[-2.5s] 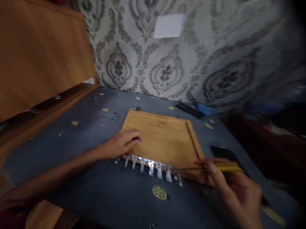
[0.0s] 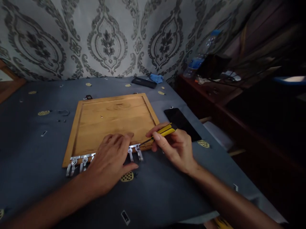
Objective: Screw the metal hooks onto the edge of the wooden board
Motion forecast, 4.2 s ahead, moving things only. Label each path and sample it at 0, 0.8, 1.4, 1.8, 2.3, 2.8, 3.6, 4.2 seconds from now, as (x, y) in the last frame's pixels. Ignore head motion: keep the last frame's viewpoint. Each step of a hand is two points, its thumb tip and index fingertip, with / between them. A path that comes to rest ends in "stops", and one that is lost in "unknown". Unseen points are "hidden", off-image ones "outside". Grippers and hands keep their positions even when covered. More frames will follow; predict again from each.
yellow and black screwdriver: (159, 134) (160, 133) (160, 134) (158, 134) (145, 130) (146, 131) (150, 134) (151, 134)
left hand: (135, 163)/(135, 139) (139, 159)/(139, 136) stops
right hand: (151, 133)/(151, 139) (151, 134)/(151, 139) (153, 134)/(152, 139) (150, 133)/(149, 139) (137, 139)/(139, 138) (135, 136)/(144, 138) (142, 138)/(140, 135) (141, 137)/(143, 137)

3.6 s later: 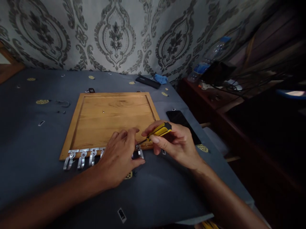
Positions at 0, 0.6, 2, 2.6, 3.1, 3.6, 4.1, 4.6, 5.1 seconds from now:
yellow and black screwdriver: (157, 133) (157, 133) (155, 133) (155, 133) (152, 132) (153, 131) (152, 132) (164, 131) (159, 133)
right hand: (149, 137)/(146, 133) (147, 135)/(148, 136) (149, 136)/(148, 139) (146, 136)/(146, 137) (142, 138)/(145, 140) (143, 138)/(144, 139) (140, 137)/(144, 139) (158, 127)/(157, 132) (150, 133)/(150, 136)

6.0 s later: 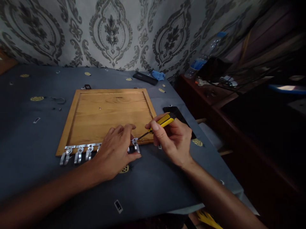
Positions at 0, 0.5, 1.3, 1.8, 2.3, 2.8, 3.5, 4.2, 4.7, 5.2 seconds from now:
yellow and black screwdriver: (158, 125) (158, 124) (153, 127) (153, 128) (156, 127) (151, 127) (151, 127) (154, 128) (156, 129) (154, 126)
right hand: (151, 123)/(152, 128) (150, 122)/(151, 128) (143, 127)/(144, 131) (144, 127)/(145, 131) (148, 126)/(148, 130) (141, 131)/(142, 133) (142, 132)/(141, 133) (144, 128)/(144, 131) (144, 132)/(144, 134) (145, 127)/(145, 130)

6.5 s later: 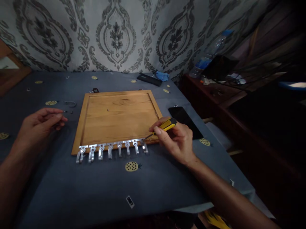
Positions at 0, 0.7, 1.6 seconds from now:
left hand: (66, 113)/(64, 115) (128, 155)/(127, 133) (128, 154)/(131, 135)

